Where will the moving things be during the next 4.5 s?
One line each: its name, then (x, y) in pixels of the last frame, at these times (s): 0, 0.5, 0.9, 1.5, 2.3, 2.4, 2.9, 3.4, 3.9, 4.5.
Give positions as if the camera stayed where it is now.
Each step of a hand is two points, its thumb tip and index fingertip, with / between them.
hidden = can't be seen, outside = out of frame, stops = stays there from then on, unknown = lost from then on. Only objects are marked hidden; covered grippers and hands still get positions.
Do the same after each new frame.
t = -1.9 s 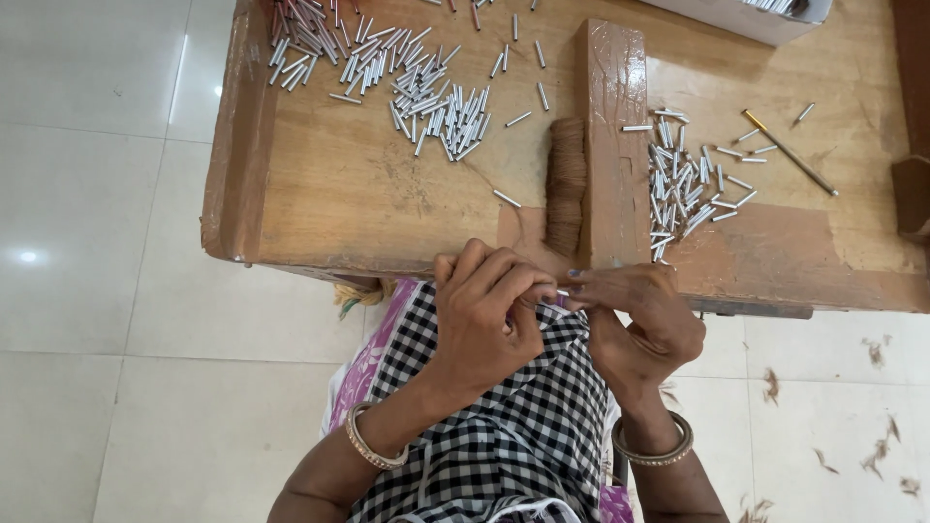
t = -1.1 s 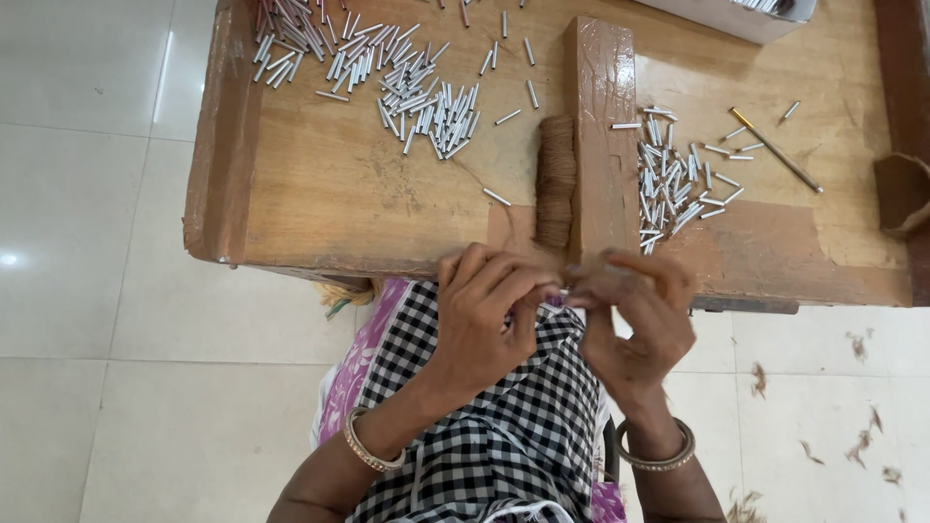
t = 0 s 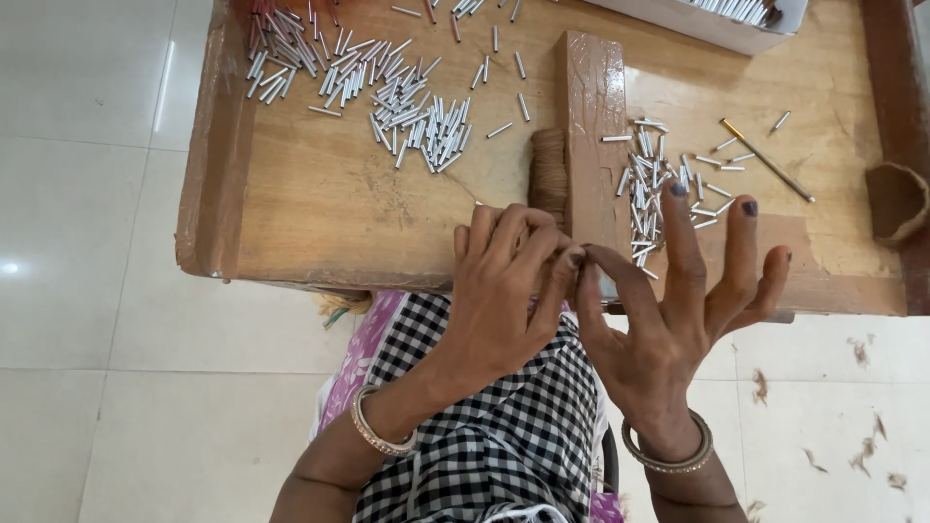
small silver metal tube: (492, 209) (492, 209) (492, 209) (581, 300) (550, 285) (549, 286) (554, 298) (560, 305) hidden hidden
left hand: (570, 262)/(564, 244) (556, 280)/(563, 273) (541, 271)/(539, 254) (553, 284)/(555, 278) (526, 271)/(528, 267) (528, 273)/(528, 268) (536, 280)/(534, 282) (533, 286)/(535, 282) (536, 267)/(531, 208) (544, 247)/(552, 222)
right hand: (588, 268)/(598, 257) (619, 268)/(600, 263) (611, 284)/(591, 273) (607, 287)/(601, 282) (582, 285)/(565, 270) (582, 285)/(567, 262) (588, 283)/(573, 281) (593, 286)/(578, 291) (559, 245)/(561, 234) (581, 273)/(591, 263)

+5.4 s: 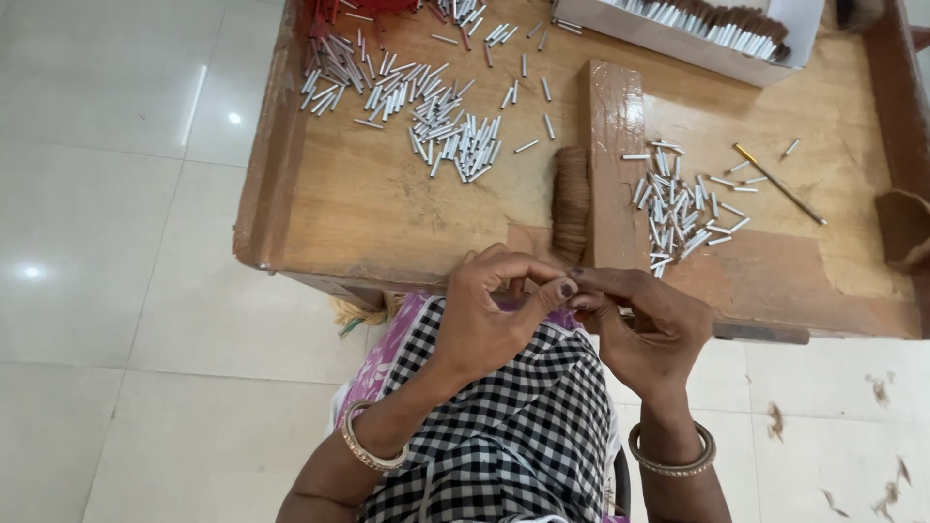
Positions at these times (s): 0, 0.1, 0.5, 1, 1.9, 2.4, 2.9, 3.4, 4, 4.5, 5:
small silver metal tube: hidden hidden (434, 175) (558, 299) (544, 286) (551, 296) (632, 228) stops
left hand: (572, 291)/(566, 287) (574, 291)/(567, 282) (420, 186)/(419, 173) (533, 292)/(543, 285) (526, 280)/(529, 272) (525, 286)/(529, 280) (559, 300)/(547, 231) (566, 259)/(562, 236) (580, 274)/(576, 264) (572, 290)/(572, 284) (462, 184)/(448, 175)
right hand: (594, 288)/(587, 273) (608, 284)/(597, 276) (598, 284)/(580, 278) (583, 293)/(584, 292) (577, 296)/(561, 275) (588, 287)/(577, 288) (587, 260)/(589, 247) (581, 258)/(585, 245) (594, 295)/(613, 249) (616, 275)/(602, 273) (610, 285)/(594, 277)

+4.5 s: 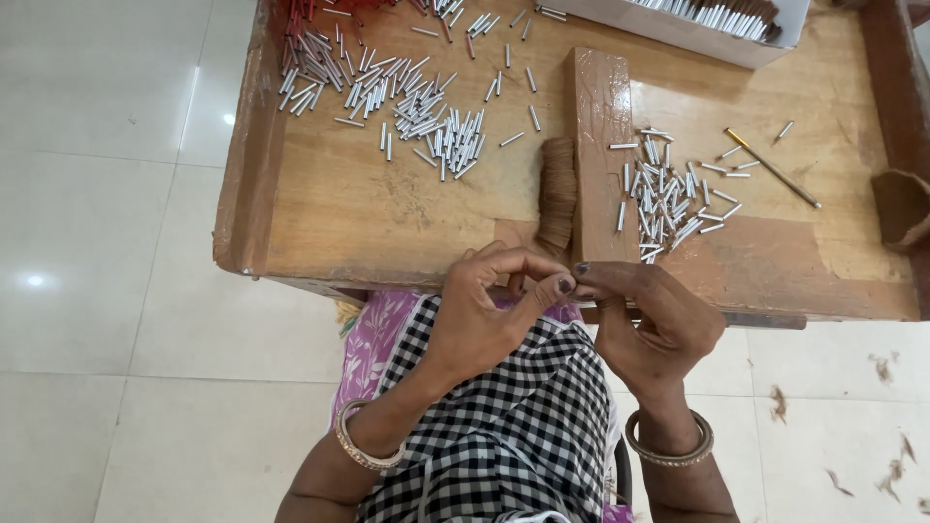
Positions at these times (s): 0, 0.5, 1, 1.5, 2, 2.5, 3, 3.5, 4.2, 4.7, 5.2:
small tuft of brown bristles: hidden hidden hidden hidden hidden hidden hidden hidden (592, 277) (589, 277) (573, 242)
left hand: (568, 286)/(568, 280) (454, 180)/(440, 171) (532, 290)/(545, 281) (530, 282)/(546, 272) (535, 278)/(541, 270) (536, 292)/(542, 295) (552, 291)/(539, 223) (560, 251)/(555, 231) (586, 278)/(579, 271) (586, 285)/(580, 275) (554, 242)/(548, 237)
right hand: (613, 269)/(598, 268) (607, 279)/(590, 272) (594, 290)/(590, 286) (604, 290)/(594, 282) (600, 294)/(583, 276) (591, 296)/(580, 298) (575, 250)/(580, 240) (576, 247)/(577, 239) (622, 277)/(611, 265) (613, 286)/(602, 264) (639, 269)/(648, 260)

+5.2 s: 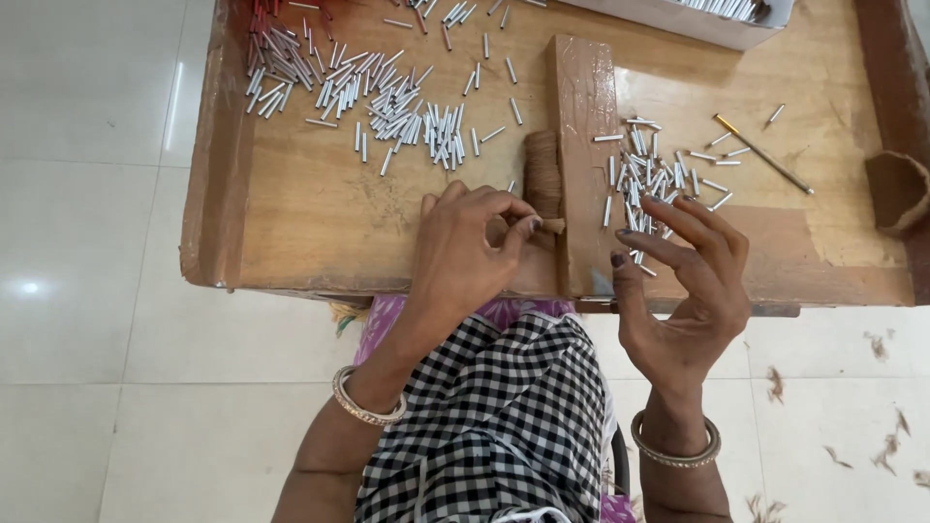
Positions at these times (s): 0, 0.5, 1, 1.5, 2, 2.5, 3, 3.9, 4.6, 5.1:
small silver metal tube: (511, 186) (514, 178) (406, 197) stops
small tuft of brown bristles: hidden hidden hidden hidden (564, 243) (565, 263) (558, 261) (456, 222) stops
left hand: (532, 226)/(526, 221) (520, 238)/(509, 182) (547, 291)/(512, 212) (537, 242)/(534, 203) (547, 233)/(556, 222) (550, 270)/(556, 262) (547, 266)/(546, 255) (515, 238)/(513, 168) (531, 230)/(536, 196) (538, 233)/(531, 215)
right hand: (619, 250)/(627, 241) (554, 231)/(558, 221) (563, 248)/(570, 220) (553, 232)/(556, 209) (583, 252)/(594, 246) (609, 254)/(593, 250) (603, 274)/(587, 263) (556, 254)/(579, 196) (549, 227)/(550, 213) (553, 236)/(555, 222)

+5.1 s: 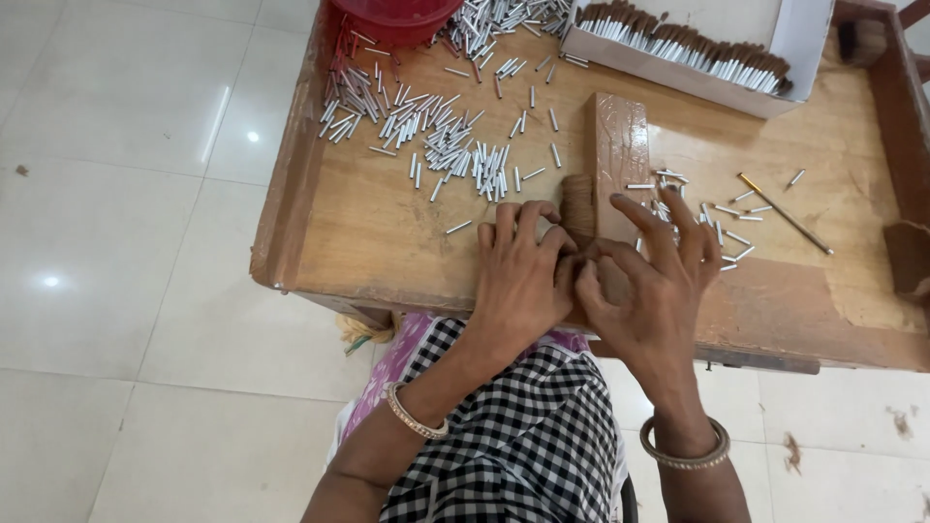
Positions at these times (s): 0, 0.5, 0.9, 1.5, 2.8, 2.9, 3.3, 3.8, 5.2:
small silver metal tube: (458, 227) (458, 227) (458, 227) (458, 227) (562, 298) (569, 302) (575, 301) (559, 292) (567, 317)
small tuft of brown bristles: (502, 245) (502, 245) (502, 245) (528, 269) (568, 290) (573, 293) hidden hidden hidden
left hand: (570, 265)/(564, 248) (479, 300)/(464, 237) (496, 310)/(472, 249) (513, 272)/(511, 269) (545, 291)/(545, 290) (556, 293)/(552, 294) (541, 290)/(549, 291) (533, 287)/(535, 286) (540, 310)/(550, 311)
right hand: (585, 267)/(589, 255) (526, 276)/(526, 267) (520, 263)/(515, 228) (545, 258)/(544, 250) (583, 300)/(585, 292) (590, 302)/(593, 296) (608, 302)/(599, 293) (586, 305)/(573, 285) (588, 318)/(582, 315)

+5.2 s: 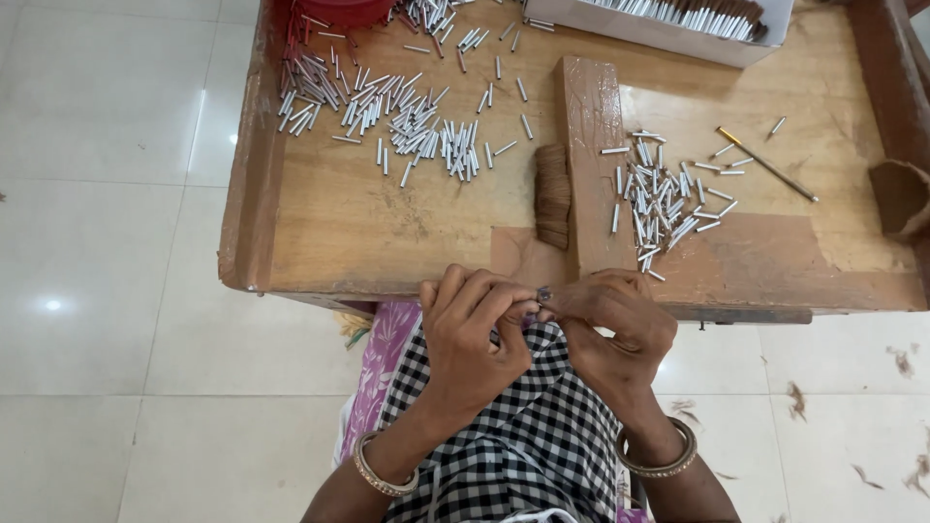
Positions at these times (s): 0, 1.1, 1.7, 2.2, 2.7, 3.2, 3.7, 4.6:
small silver metal tube: (407, 173) (407, 173) (407, 173) (407, 173) (475, 227) (558, 294) (556, 283) (542, 281)
left hand: (516, 298)/(525, 298) (538, 253)/(540, 215) (571, 261)/(560, 247) (551, 282)/(556, 281) (430, 190)/(412, 179) (541, 285)/(540, 282) (530, 278)/(529, 274) (516, 285)/(524, 277)
right hand: (566, 301)/(557, 299) (555, 238)/(557, 222) (582, 267)/(587, 258) (613, 270)/(592, 268) (597, 273)/(578, 266) (583, 287)/(586, 284) (593, 281)/(579, 266) (565, 305)/(564, 290)

